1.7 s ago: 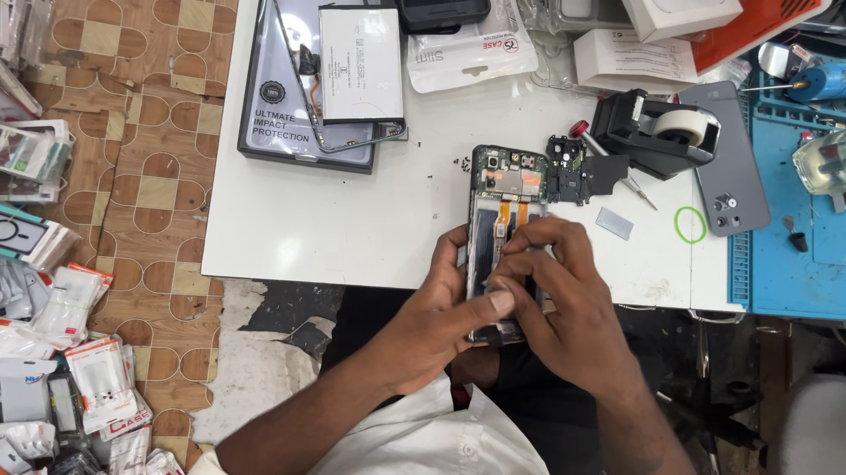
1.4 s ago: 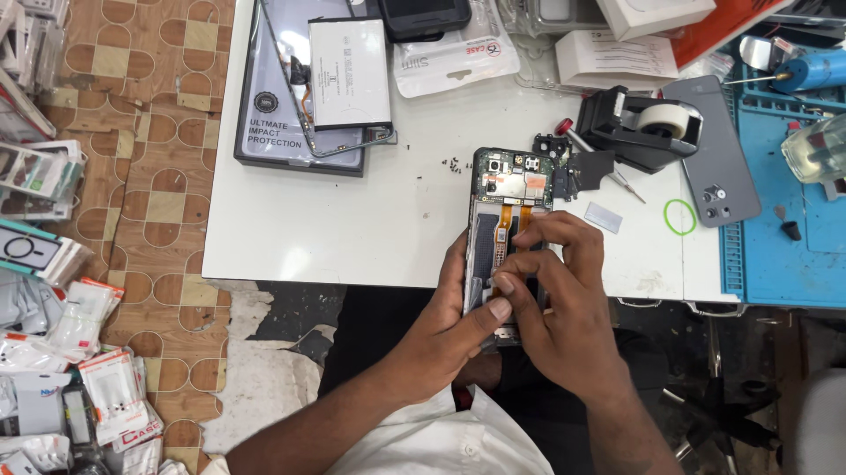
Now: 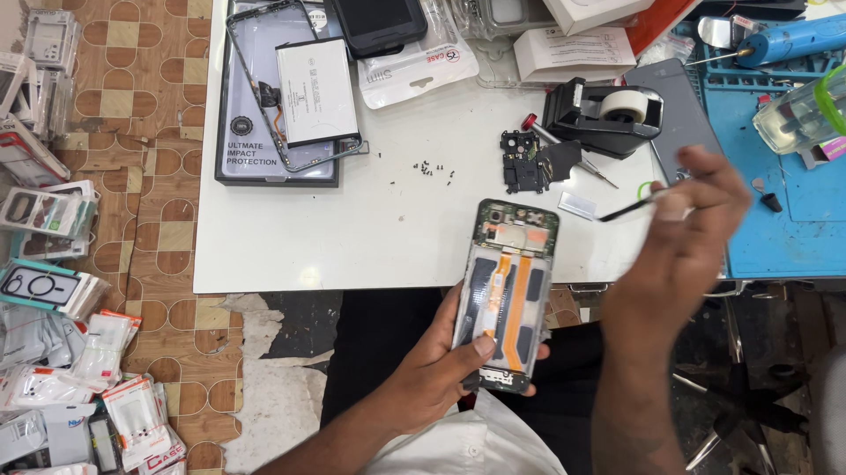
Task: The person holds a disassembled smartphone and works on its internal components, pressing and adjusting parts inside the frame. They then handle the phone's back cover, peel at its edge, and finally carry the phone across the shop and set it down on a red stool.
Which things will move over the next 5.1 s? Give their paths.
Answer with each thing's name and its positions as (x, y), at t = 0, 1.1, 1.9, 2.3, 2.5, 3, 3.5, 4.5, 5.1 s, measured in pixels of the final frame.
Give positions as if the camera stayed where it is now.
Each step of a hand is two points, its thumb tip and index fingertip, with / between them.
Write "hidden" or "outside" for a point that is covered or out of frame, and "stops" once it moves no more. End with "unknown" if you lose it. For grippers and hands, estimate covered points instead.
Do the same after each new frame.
disassembled smartphone: (505, 294) (457, 244) (448, 246) (443, 247) (453, 247) (484, 251) (484, 253) (486, 269) (540, 316)
thin dark strip of tape: (625, 210) (564, 259) (599, 300) (714, 321) (773, 312) (768, 337) (744, 326) hidden hidden
left hand: (489, 335)/(489, 271) (398, 264)/(449, 216) (390, 268)/(437, 218) (387, 270)/(437, 221) (399, 269)/(449, 223) (433, 266)/(469, 217) (432, 271)/(470, 223) (439, 287)/(475, 234) (488, 357)/(516, 289)
right hand: (663, 194)/(640, 205) (554, 297)/(557, 278) (602, 318)/(607, 304) (726, 323)/(740, 322) (772, 336)/(790, 319) (794, 343)/(833, 332) (786, 325)/(810, 317) (701, 309)/(704, 293) (556, 304)/(570, 287)

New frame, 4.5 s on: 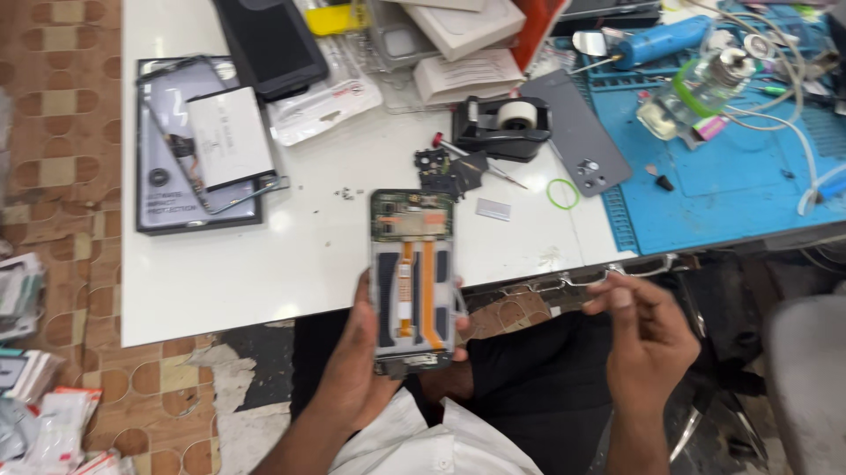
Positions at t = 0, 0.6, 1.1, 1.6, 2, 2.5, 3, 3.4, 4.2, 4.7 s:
disassembled smartphone: (412, 281) (470, 317) (471, 326) (474, 318) (461, 302) (473, 317) (456, 313) (451, 305) (422, 289) (415, 293)
left hand: (364, 303)/(403, 251) (421, 361)/(453, 296) (435, 383)/(455, 307) (424, 360)/(453, 299) (404, 344)/(433, 290) (423, 361)/(452, 297) (413, 357)/(439, 296) (405, 340)/(433, 293) (363, 321)/(398, 273) (357, 316)/(401, 269)
right hand: (616, 289)/(615, 274) (480, 304)/(485, 285) (483, 313)/(493, 298) (481, 318)/(491, 305) (462, 349)/(481, 346) (473, 317)/(483, 296) (454, 339)/(458, 328) (450, 351)/(449, 334) (437, 388)/(443, 382) (439, 401)/(441, 394)

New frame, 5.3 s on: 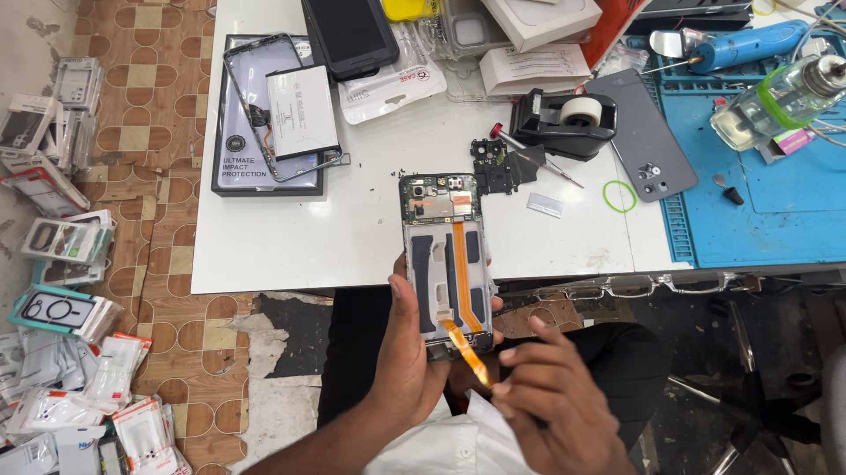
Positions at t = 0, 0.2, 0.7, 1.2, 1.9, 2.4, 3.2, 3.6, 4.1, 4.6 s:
disassembled smartphone: (447, 265) (476, 278) (460, 258) (543, 232) (432, 230) (415, 229) (412, 209) (417, 213) (418, 234) (425, 233)
small metal razor blade: (545, 205) (545, 205) (545, 205) (545, 205) (545, 205) (545, 205) (545, 205) (545, 205) (556, 207) (534, 165)
left hand: (390, 280)/(449, 250) (412, 288)/(469, 260) (456, 292)/(438, 235) (503, 282)/(460, 208) (344, 184)/(487, 186) (335, 193)/(469, 187) (331, 231)/(464, 179) (338, 236)/(460, 185) (349, 177)/(457, 177) (360, 169)/(464, 176)
right hand: (489, 392)/(504, 386) (542, 341)/(558, 328) (488, 344)/(515, 256) (526, 270)/(503, 254) (495, 232)/(507, 199) (490, 212)/(480, 180) (514, 228)/(500, 207) (548, 189)/(555, 170) (565, 220)/(576, 203) (564, 175)/(556, 157)

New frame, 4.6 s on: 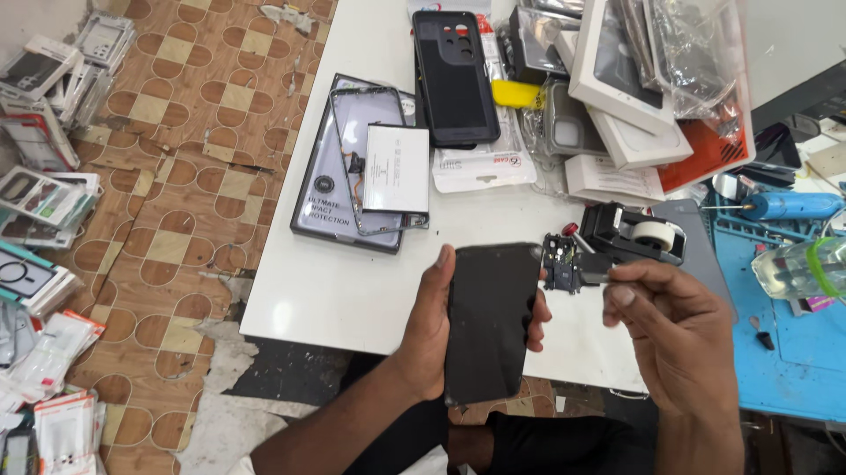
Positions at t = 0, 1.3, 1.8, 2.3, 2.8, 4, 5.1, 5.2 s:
disassembled smartphone: (490, 323) (499, 330) (500, 336) (499, 339) (485, 401) outside outside outside
small metal razor blade: (598, 276) (545, 255) (553, 270) (556, 274) (537, 361) outside outside outside
left hand: (441, 243)/(540, 275) (452, 253)/(547, 291) (461, 266)/(552, 305) (462, 267)/(551, 308) (454, 340)/(539, 367) outside outside outside
right hand: (624, 292)/(617, 272) (563, 267)/(572, 249) (586, 281)/(572, 254) (575, 281)/(570, 257) (582, 375)/(563, 353) outside outside outside

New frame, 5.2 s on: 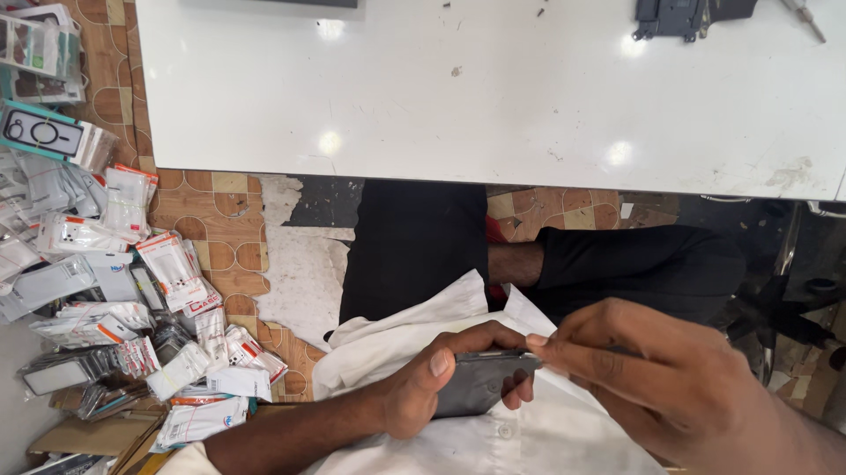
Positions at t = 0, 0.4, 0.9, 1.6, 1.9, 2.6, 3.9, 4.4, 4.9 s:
disassembled smartphone: (478, 381) (479, 377) (476, 375) (477, 374) (477, 375) (572, 425) hidden outside outside
small metal razor blade: (530, 351) (530, 345) (529, 332) (527, 322) (566, 302) (674, 354) hidden outside outside
left hand: (439, 345)/(532, 365) (438, 329)/(531, 365) (439, 311)/(526, 360) (440, 305)/(526, 362) (436, 301)/(528, 358) (523, 333)/(667, 375) unknown
right hand: (573, 385)/(545, 351) (585, 369)/(537, 338) (573, 349)/(536, 315) (570, 334)/(537, 308) (587, 311)/(573, 291) (703, 372)/(693, 348) outside outside outside

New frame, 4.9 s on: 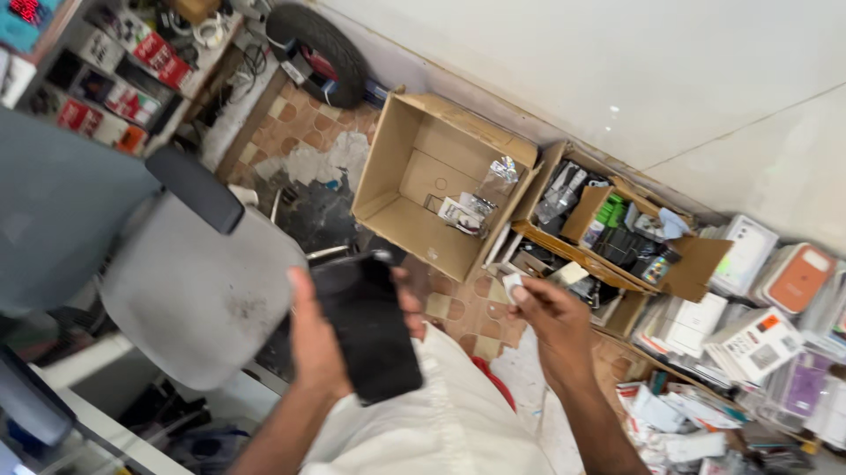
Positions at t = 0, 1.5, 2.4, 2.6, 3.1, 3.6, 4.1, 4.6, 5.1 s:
disassembled smartphone: (368, 327) (445, 136) (451, 153) (449, 152) (453, 158) (460, 157) (475, 149) stops
small metal razor blade: (513, 285) (513, 137) (512, 99) (511, 83) (507, 75) (527, 117) (524, 83) (513, 79) (508, 80)
left hand: (287, 270)/(393, 276) (397, 77)/(490, 147) (420, 80)/(497, 135) (420, 76)/(493, 135) (423, 79)/(497, 138) (429, 82)/(509, 146) (461, 79)/(526, 161) (463, 75)/(529, 157) (466, 73)/(533, 159)
right hand: (519, 292)/(513, 279) (518, 149)/(534, 128) (526, 115)/(522, 99) (532, 100)/(520, 72) (533, 99)/(521, 67) (548, 129)/(545, 109) (546, 104)/(551, 64) (534, 99)/(535, 60) (537, 103)/(527, 73)

